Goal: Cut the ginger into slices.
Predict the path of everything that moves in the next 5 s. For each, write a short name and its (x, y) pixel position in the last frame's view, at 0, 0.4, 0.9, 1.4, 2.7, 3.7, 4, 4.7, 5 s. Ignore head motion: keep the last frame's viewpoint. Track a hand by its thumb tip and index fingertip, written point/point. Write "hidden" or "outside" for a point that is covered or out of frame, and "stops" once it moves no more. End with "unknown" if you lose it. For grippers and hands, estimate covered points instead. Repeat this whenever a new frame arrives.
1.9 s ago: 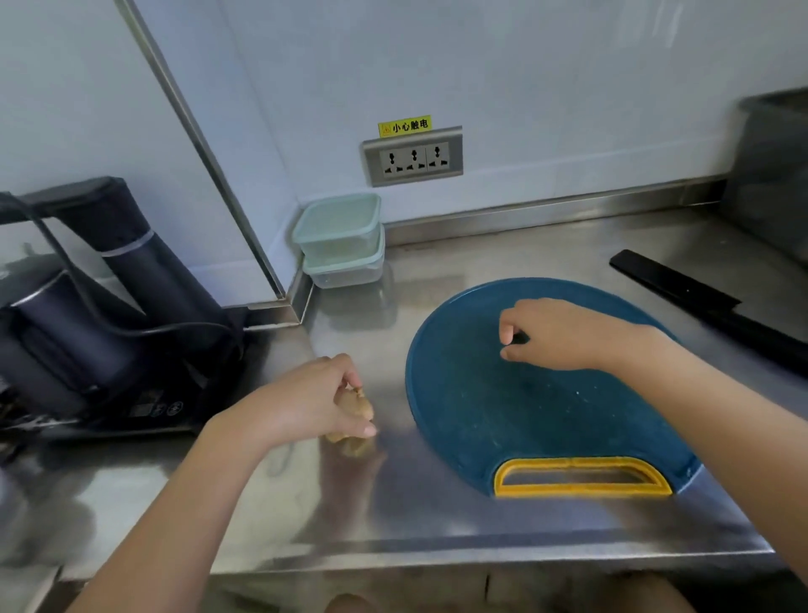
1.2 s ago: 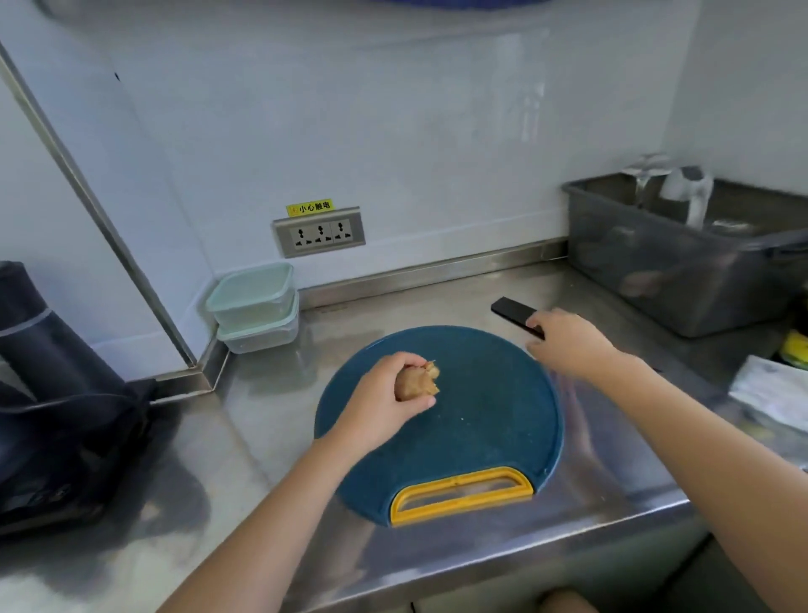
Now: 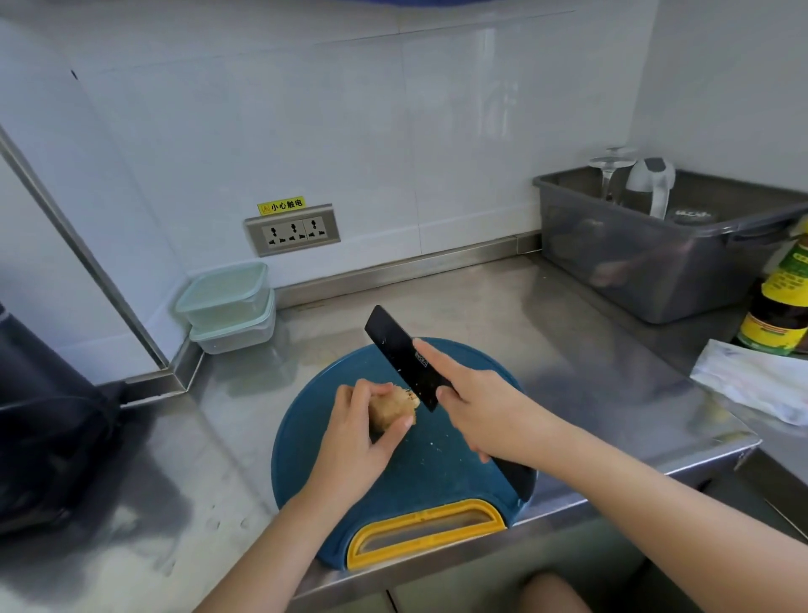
ginger root: (393, 407) (392, 409) (394, 408) (396, 412) (385, 415) (373, 409) stops
black kitchen knife: (436, 389) (428, 394) (420, 391) (430, 405) (472, 406) (518, 361) (528, 396) (504, 419) (499, 419)
small ginger piece: hidden hidden hidden hidden hidden (452, 397) (455, 400) (469, 410) (473, 412)
left hand: (413, 416)/(394, 390) (412, 413)/(391, 389) (419, 410)/(398, 388) (417, 414)/(399, 389) (410, 423)/(391, 393) (409, 389)/(420, 374) (452, 400)/(461, 388) (480, 416)/(475, 404) (478, 422)/(471, 415)
right hand: (438, 384)/(415, 333) (427, 397)/(418, 342) (418, 398)/(409, 345) (428, 410)/(414, 356) (471, 401)/(452, 359) (520, 377)/(517, 374) (529, 406)/(533, 399) (505, 422)/(511, 416) (495, 421)/(512, 423)

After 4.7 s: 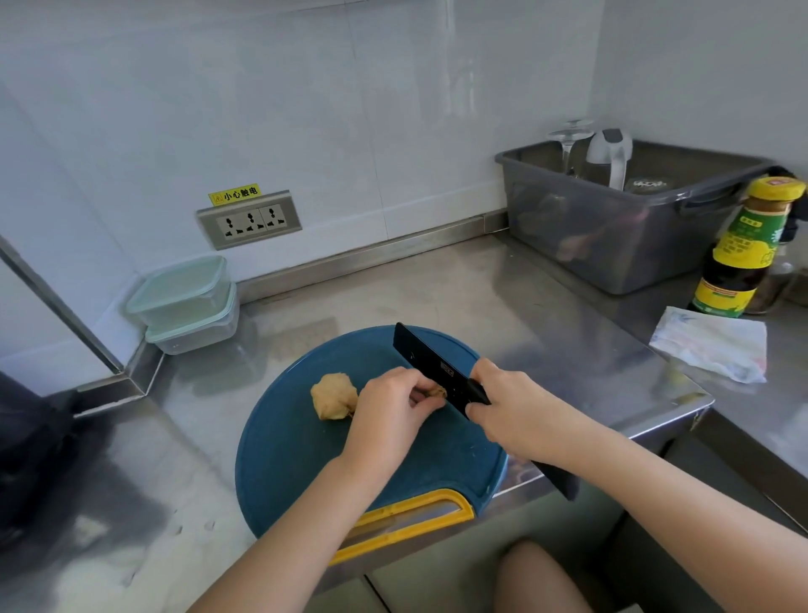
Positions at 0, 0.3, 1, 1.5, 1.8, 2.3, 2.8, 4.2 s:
black kitchen knife: (471, 398) (465, 399) (464, 395) (465, 391) (462, 386) (459, 387) (448, 384) (464, 390)
left hand: (446, 397)/(441, 386) (444, 403)/(437, 397) (444, 400)/(439, 394) (442, 411)/(439, 407) (440, 401)/(437, 401) stops
right hand: (469, 401)/(475, 396) (459, 401)/(476, 402) (457, 398)/(471, 396) (460, 389)/(473, 390) (459, 389)/(468, 387) (459, 393)/(463, 395) (455, 393)/(453, 392) (454, 371)/(472, 391)

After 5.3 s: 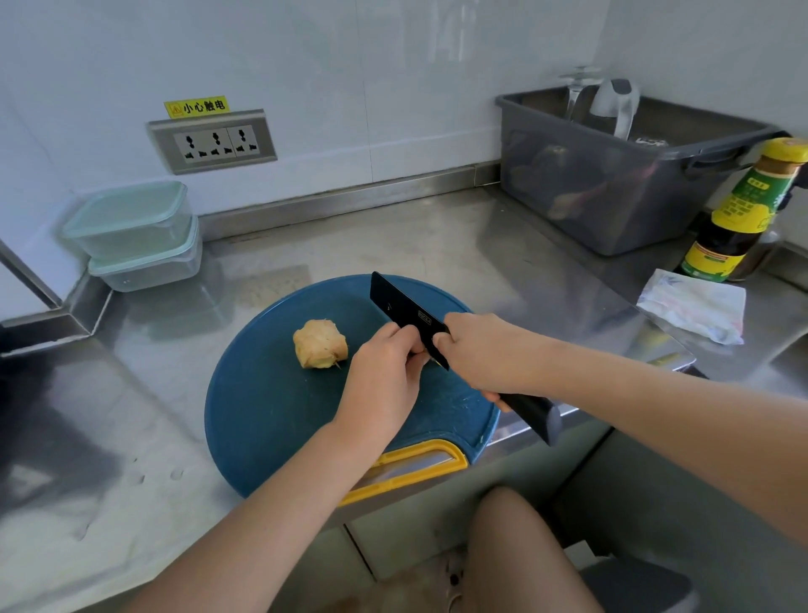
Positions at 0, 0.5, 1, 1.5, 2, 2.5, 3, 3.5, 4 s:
right hand: (441, 329)/(450, 347) (439, 353)/(448, 363) (451, 390)/(451, 374) (455, 358)/(452, 348) (452, 323)/(469, 350) (450, 328)/(468, 350) (452, 326)/(463, 352) (446, 331)/(461, 357) (446, 331)/(456, 352)

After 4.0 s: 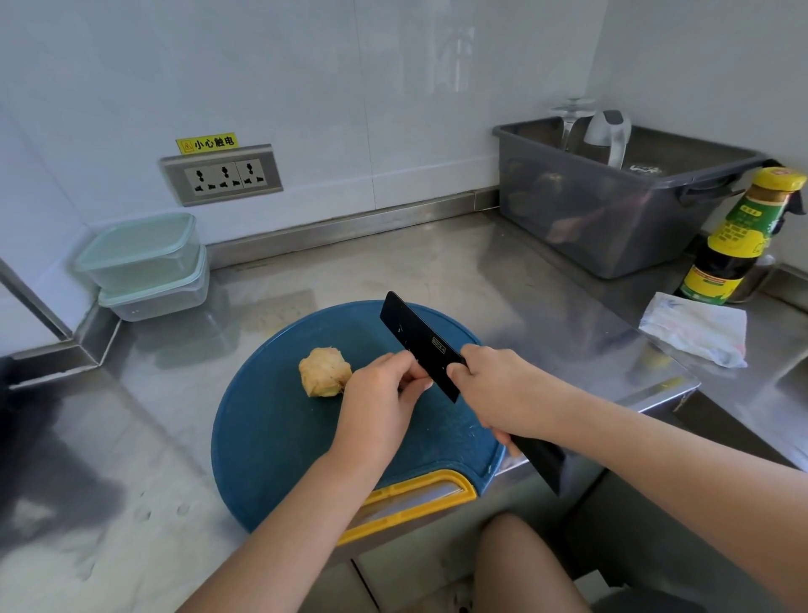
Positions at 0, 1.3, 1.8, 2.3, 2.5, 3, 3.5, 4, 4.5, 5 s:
black kitchen knife: (458, 377) (453, 381) (457, 380) (454, 381) (455, 386) (455, 386) (465, 389) (452, 392) (485, 333) (488, 363)
left hand: (431, 380)/(430, 382) (424, 380)/(423, 385) (429, 380)/(428, 370) (424, 383)/(420, 383) (428, 386)/(421, 383) (426, 385)/(423, 382) (430, 385)/(418, 392) (419, 373)/(414, 396) (437, 357)/(436, 370) (434, 323)/(447, 329)
right hand: (452, 359)/(461, 380) (449, 360)/(457, 384) (446, 368)/(468, 390) (443, 364)/(461, 391) (441, 370)/(457, 392) (442, 371)/(460, 393) (451, 375)/(472, 396) (438, 375)/(455, 395) (473, 321)/(489, 345) (488, 359)/(505, 350)

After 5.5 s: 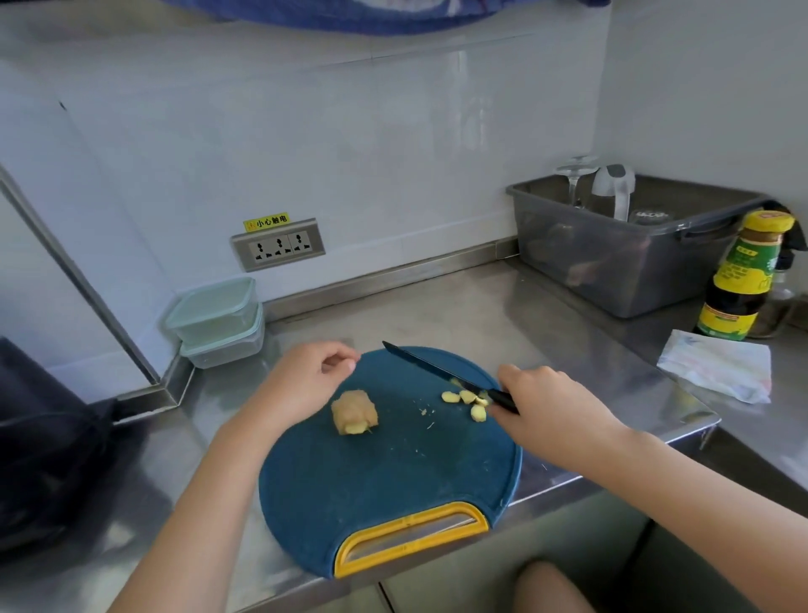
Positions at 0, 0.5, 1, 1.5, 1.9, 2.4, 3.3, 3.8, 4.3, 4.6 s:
ginger root: (353, 412) (348, 429) (371, 465) stops
black kitchen knife: (492, 396) (466, 419) (447, 431) (418, 457) (409, 467) (416, 480) (402, 457) (399, 456) (426, 432) (397, 463)
left hand: (355, 363)/(363, 357) (360, 463)/(355, 412) (365, 471)/(376, 428) (373, 480)/(377, 437) (381, 480)/(372, 454) (383, 477)/(374, 455) (386, 473)/(383, 455) (386, 473)/(381, 450) (385, 477)/(378, 447) (383, 478)/(376, 458)
right hand: (485, 396)/(509, 394) (454, 421)/(478, 424) (431, 431)/(457, 439) (406, 456)/(443, 476) (397, 469)/(435, 483) (414, 506)/(438, 501) (405, 442)/(434, 490) (408, 441)/(409, 454) (414, 405)/(447, 459) (399, 463)/(443, 514)

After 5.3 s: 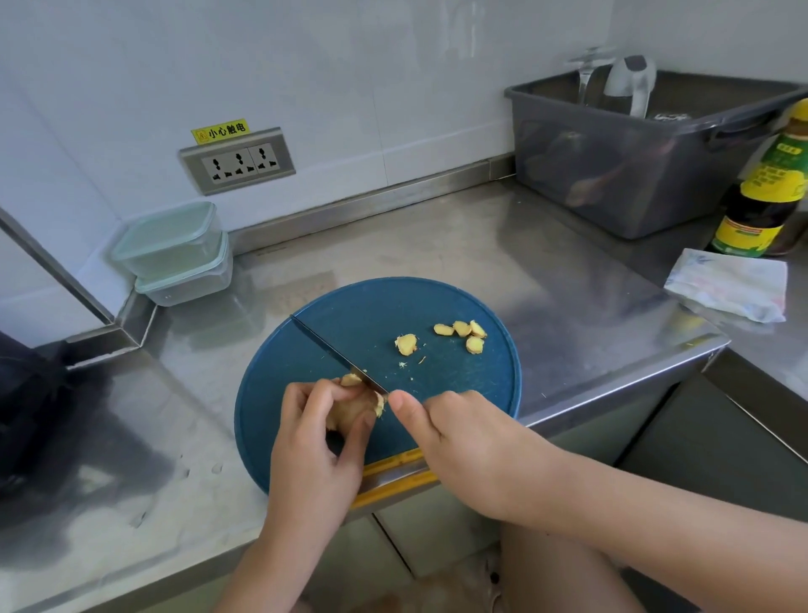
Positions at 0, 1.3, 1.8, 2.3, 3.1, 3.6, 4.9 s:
ginger root: (353, 404) (350, 406) (359, 405) (359, 406) (360, 408) (358, 409) (352, 375)
black kitchen knife: (389, 397) (430, 362) (404, 393) (402, 393) (402, 388) (375, 384) (439, 334)
left hand: (374, 414)/(362, 403) (367, 410)/(355, 388) (377, 412)/(366, 389) (376, 411)/(364, 390) (375, 410)/(366, 392) (372, 410)/(363, 389) (368, 390)/(357, 355)
right hand: (392, 384)/(435, 442) (413, 332)/(447, 383) (395, 358)/(429, 422) (391, 362)/(425, 427) (383, 352)/(421, 409) (363, 363)/(391, 414) (441, 339)/(428, 335)

